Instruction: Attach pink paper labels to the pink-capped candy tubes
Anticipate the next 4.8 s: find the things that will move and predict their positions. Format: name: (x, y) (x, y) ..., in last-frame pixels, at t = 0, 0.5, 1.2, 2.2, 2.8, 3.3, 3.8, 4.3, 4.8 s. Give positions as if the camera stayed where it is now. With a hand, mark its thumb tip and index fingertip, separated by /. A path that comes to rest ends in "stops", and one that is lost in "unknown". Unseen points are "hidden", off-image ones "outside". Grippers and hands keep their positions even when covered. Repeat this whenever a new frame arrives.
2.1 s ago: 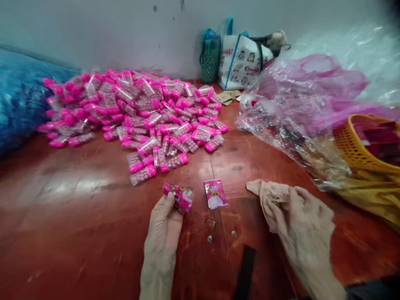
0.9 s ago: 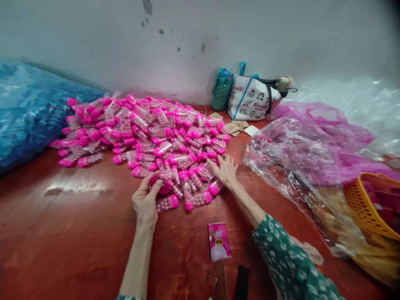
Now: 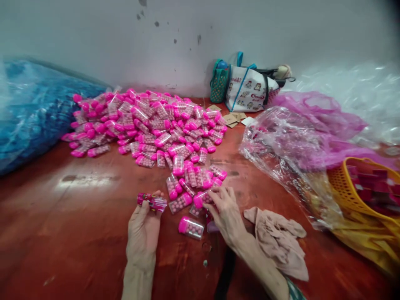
pink printed label sleeve: (152, 202) (160, 203) (169, 200) (184, 188) (187, 188) (189, 192) (192, 186) (190, 186) (187, 188)
pink-capped candy tube: (191, 227) (193, 228) (193, 218) (199, 211) (199, 209) (197, 209) (196, 204) stops
left hand: (148, 200)/(149, 197) (154, 201)/(157, 196) (165, 199)/(169, 195) (190, 197)/(194, 196) (193, 199)/(197, 206) (196, 203)/(198, 207) (195, 200)/(196, 207) (192, 197)/(193, 205) (189, 200)/(195, 203)
right hand: (207, 203)/(205, 198) (199, 224)/(197, 226) (199, 220)/(197, 212) (205, 213)/(202, 205) (199, 216)/(197, 208) (197, 216)/(196, 213) (194, 219)/(197, 210) (196, 215)/(195, 213) (197, 218)/(195, 215)

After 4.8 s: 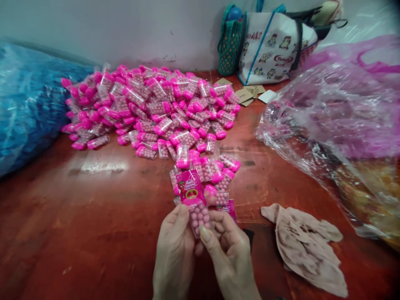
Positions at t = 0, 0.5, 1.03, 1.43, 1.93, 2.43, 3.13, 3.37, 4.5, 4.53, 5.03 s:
pink printed label sleeve: (191, 188) (197, 189) (200, 199) hidden hidden hidden hidden hidden hidden hidden hidden
pink-capped candy tube: (199, 217) (203, 207) (203, 210) hidden hidden hidden hidden hidden hidden hidden hidden
pink printed label sleeve: hidden hidden hidden hidden hidden hidden (223, 223) (221, 226) (231, 226) (231, 225) (217, 218)
stack of pink labels: (230, 209) (230, 209) (230, 209) (230, 209) (230, 209) (230, 209) (225, 227) (224, 229) (232, 237) (233, 236) (226, 229)
beige cloth: (306, 245) (306, 245) (306, 245) (306, 245) (306, 240) (314, 240) (304, 242) stops
pink-capped candy tube: hidden hidden hidden (176, 181) (176, 181) (176, 181) (164, 187) stops
left hand: (193, 204)/(201, 208) (199, 208)/(206, 214) (204, 212)/(211, 223) unknown
right hand: (203, 229)/(201, 223) (204, 218)/(206, 211) (203, 220)/(206, 202) (260, 240)/(260, 220) (309, 253)/(307, 244) (328, 233)/(326, 233) (234, 230)/(233, 230) (240, 235)/(237, 239) (233, 231)/(229, 239) (234, 231)/(229, 241) (214, 230)/(218, 239)

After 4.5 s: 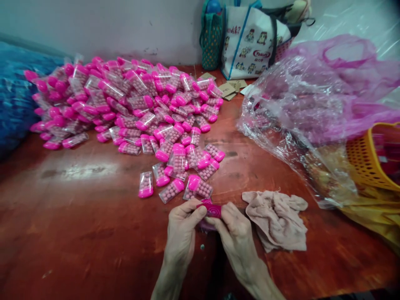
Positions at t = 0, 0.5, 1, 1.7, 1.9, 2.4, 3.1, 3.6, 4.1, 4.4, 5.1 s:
pink printed label sleeve: (211, 209) (197, 203) (184, 204) (184, 218) (177, 218) (164, 205) (173, 205) (173, 205) (171, 195) (175, 195) (177, 193)
pink-capped candy tube: (200, 186) (200, 186) (200, 186) (200, 186) (200, 187) (204, 199) (200, 213) (199, 215) (200, 213) (199, 212) (199, 216)
stack of pink labels: (209, 217) (203, 211) (192, 209) (193, 207) (197, 198) stops
left hand: (208, 207)/(207, 207) (196, 197)/(193, 197) (186, 197)/(181, 192) (180, 213)/(176, 214) (169, 206)/(166, 209) (151, 197)/(150, 196) (163, 197)/(163, 197) (163, 198)/(164, 194) (181, 200)/(180, 189) (185, 202)/(184, 189) (184, 207)/(191, 206)
right hand: (213, 214)/(209, 223) (195, 215)/(199, 222) (189, 215)/(188, 204) (191, 214)/(189, 225) (199, 200)/(196, 192) (202, 211)/(206, 197) (207, 220)/(201, 205) (201, 222)/(200, 208) (198, 222)/(200, 203) (203, 217)/(198, 216) (203, 224)/(197, 215)

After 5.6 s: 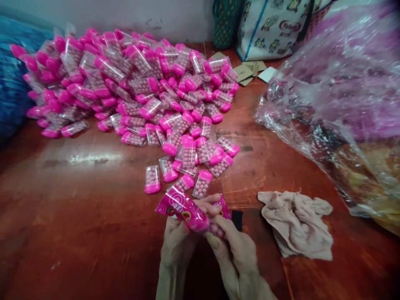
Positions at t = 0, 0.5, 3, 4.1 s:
pink printed label sleeve: (178, 207) (186, 195) hidden hidden
pink-capped candy tube: (208, 225) (209, 215) hidden hidden
left hand: (189, 220)/(204, 210) (197, 210)/(208, 201) (288, 224)/(291, 219) (212, 214)/(214, 208)
right hand: (215, 238)/(211, 219) (212, 225)/(205, 214) (313, 233)/(302, 237) (238, 209)/(229, 203)

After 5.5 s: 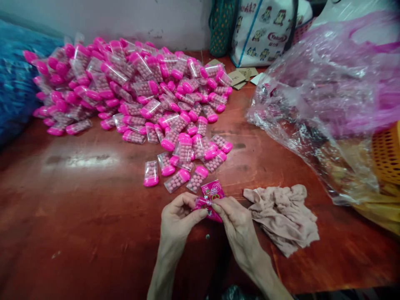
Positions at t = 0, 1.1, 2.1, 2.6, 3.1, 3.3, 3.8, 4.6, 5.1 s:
pink printed label sleeve: (209, 208) (168, 201) (175, 196) (181, 189) (182, 185) (185, 185) (175, 190) (172, 191) (171, 192)
pink-capped candy tube: (197, 178) (196, 191) (192, 205) (199, 201) (200, 196) (200, 196) (199, 201) (196, 203) (196, 203)
left hand: (206, 209)/(197, 210) (160, 198)/(158, 193) (173, 195)/(167, 185) (182, 192)/(183, 184) (190, 193)/(193, 188) (187, 192)/(191, 184) (184, 197)/(191, 187) (183, 196)/(193, 187) (184, 198)/(194, 191)
right hand: (215, 206)/(210, 215) (193, 189)/(193, 183) (198, 225)/(195, 194) (200, 210)/(197, 191) (206, 202)/(200, 186) (206, 204)/(199, 187) (205, 206)/(198, 195) (199, 210)/(192, 207) (197, 211)/(192, 197)

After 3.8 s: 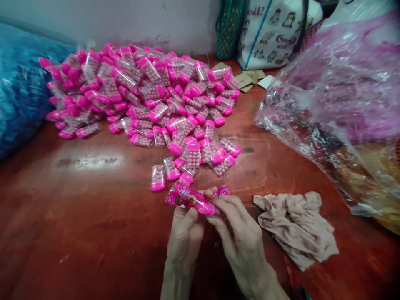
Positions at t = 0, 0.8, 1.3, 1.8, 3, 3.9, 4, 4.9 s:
pink printed label sleeve: (183, 196) (181, 196) (180, 197) (188, 191) (209, 191) (223, 194) (223, 193) (223, 189)
pink-capped candy tube: (209, 209) (207, 210) (206, 210) (209, 208) (211, 228) (215, 228) (216, 226) (219, 223)
left hand: (195, 205)/(201, 194) (193, 204)/(203, 193) (195, 205)/(204, 198) (200, 202)/(207, 198) (213, 223)/(216, 216) (215, 220)/(216, 214) (216, 218)/(216, 213) (209, 220)/(210, 210)
right hand: (216, 214)/(209, 202) (210, 219)/(202, 215) (208, 220)/(203, 204) (213, 213)/(205, 211) (218, 214)/(210, 212) (219, 215)/(211, 220) (225, 213)/(213, 221) (224, 218)/(213, 212)

